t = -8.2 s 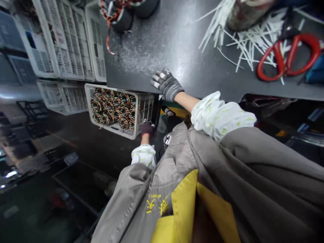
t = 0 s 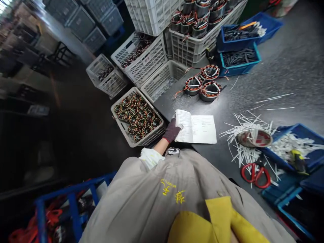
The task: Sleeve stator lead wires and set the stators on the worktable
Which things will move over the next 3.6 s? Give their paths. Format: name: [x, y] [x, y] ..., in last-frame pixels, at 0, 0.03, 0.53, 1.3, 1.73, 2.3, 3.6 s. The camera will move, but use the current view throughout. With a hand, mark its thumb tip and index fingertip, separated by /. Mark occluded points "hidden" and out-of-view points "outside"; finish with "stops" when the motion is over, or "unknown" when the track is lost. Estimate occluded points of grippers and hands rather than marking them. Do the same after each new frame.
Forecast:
paper notebook: [194, 128] [194, 128] [192, 118] [189, 117] [188, 113] stops
blue pen: hidden hidden hidden [201, 133] [208, 136] [221, 136] [215, 131]
left hand: [181, 126]/[180, 115] [181, 126]/[179, 115] [180, 117]/[178, 110] [187, 133]/[192, 132] [187, 129]/[192, 127] [190, 130]/[193, 127] [188, 131]/[192, 129]

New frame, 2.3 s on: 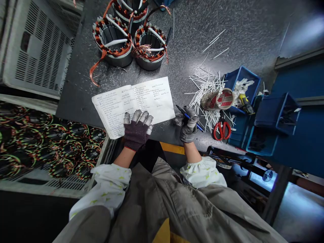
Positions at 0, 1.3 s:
blue pen: [190, 118] [178, 111]
right hand: [194, 116]/[182, 106] [165, 106]/[169, 107]

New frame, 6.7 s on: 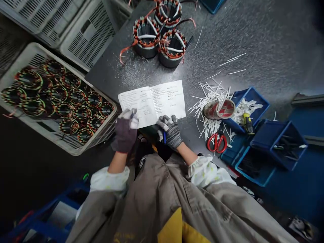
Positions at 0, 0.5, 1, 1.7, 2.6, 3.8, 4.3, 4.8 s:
blue pen: [165, 135] [176, 134] [176, 127] [175, 118] stops
left hand: [137, 118]/[135, 111] [152, 102]/[151, 95] [156, 105]/[156, 98] [155, 104]/[156, 98] [154, 106]/[156, 98] [157, 106]/[158, 98] stops
right hand: [158, 130]/[154, 122] [166, 127]/[163, 121] unknown

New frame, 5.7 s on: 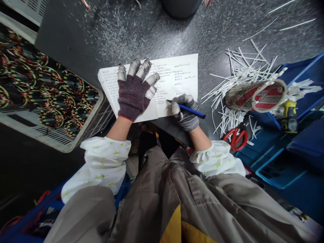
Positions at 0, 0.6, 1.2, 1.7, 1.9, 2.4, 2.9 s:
left hand: [156, 90]/[157, 78] [145, 84]/[145, 70] stops

